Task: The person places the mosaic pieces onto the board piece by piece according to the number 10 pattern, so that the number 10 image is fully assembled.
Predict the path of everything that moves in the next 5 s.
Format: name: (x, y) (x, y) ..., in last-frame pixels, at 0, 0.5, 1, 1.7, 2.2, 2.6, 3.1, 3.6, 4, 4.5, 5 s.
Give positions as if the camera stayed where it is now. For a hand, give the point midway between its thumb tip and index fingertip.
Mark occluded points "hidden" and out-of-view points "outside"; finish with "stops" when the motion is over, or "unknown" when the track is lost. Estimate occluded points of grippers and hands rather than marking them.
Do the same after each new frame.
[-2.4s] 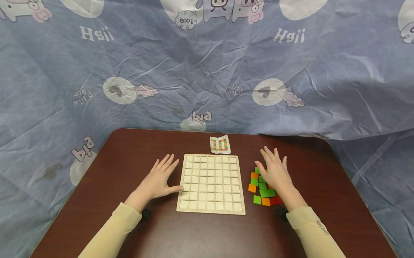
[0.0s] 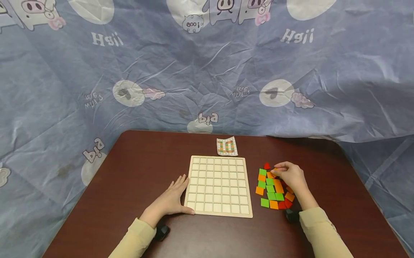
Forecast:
orange square mosaic tile: (275, 173) (232, 169) (202, 166) (195, 166) stops
right hand: (278, 169) (237, 165) (206, 164) (199, 164) (200, 165) (199, 166) (223, 158) (270, 168) (273, 175) stops

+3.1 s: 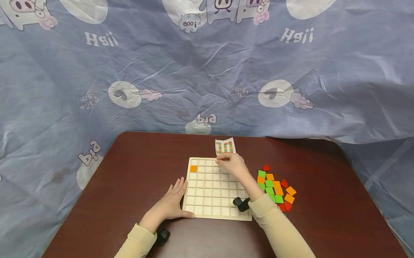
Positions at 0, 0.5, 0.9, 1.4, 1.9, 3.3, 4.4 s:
orange square mosaic tile: (270, 177) (270, 177) (270, 177) (268, 176) (268, 176) (243, 166) (203, 168)
right hand: (221, 160) (269, 170) (273, 176) (274, 177) (274, 178) (248, 164) (208, 167)

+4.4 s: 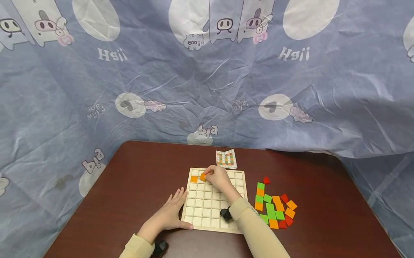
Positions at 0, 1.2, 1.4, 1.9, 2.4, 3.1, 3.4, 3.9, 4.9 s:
orange square mosaic tile: (276, 199) (276, 199) (276, 199) (276, 199) (276, 199) (276, 199) (276, 198) (276, 198) (241, 181)
right hand: (209, 176) (206, 179) (212, 177) (248, 176) (270, 187) (278, 198) (279, 199) (278, 200) (246, 181)

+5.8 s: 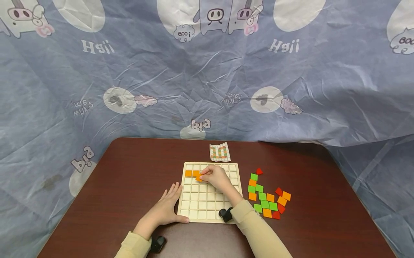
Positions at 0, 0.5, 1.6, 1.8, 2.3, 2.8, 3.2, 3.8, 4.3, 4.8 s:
green square mosaic tile: (259, 188) (259, 188) (259, 188) (259, 188) (259, 188) (259, 188) (260, 187) (259, 188) (260, 187) (239, 178)
right hand: (205, 176) (201, 178) (205, 177) (210, 176) (235, 174) (258, 178) (263, 185) (262, 189) (262, 188) (243, 179)

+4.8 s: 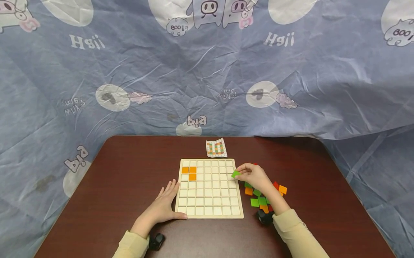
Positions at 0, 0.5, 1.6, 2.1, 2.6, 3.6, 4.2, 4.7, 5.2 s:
green square mosaic tile: (235, 174) (212, 174) (193, 183) stops
right hand: (240, 174) (217, 174) (198, 182) (197, 183) (197, 184) (243, 174) (258, 190) (261, 194) (261, 193)

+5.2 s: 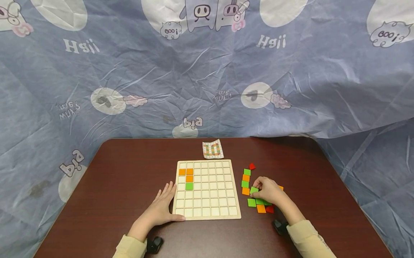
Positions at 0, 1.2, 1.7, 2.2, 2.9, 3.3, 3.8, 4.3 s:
green square mosaic tile: (254, 191) (223, 183) (199, 190) (190, 193) stops
right hand: (257, 193) (228, 183) (203, 189) (193, 192) (193, 193) (194, 192) (222, 177) (249, 179)

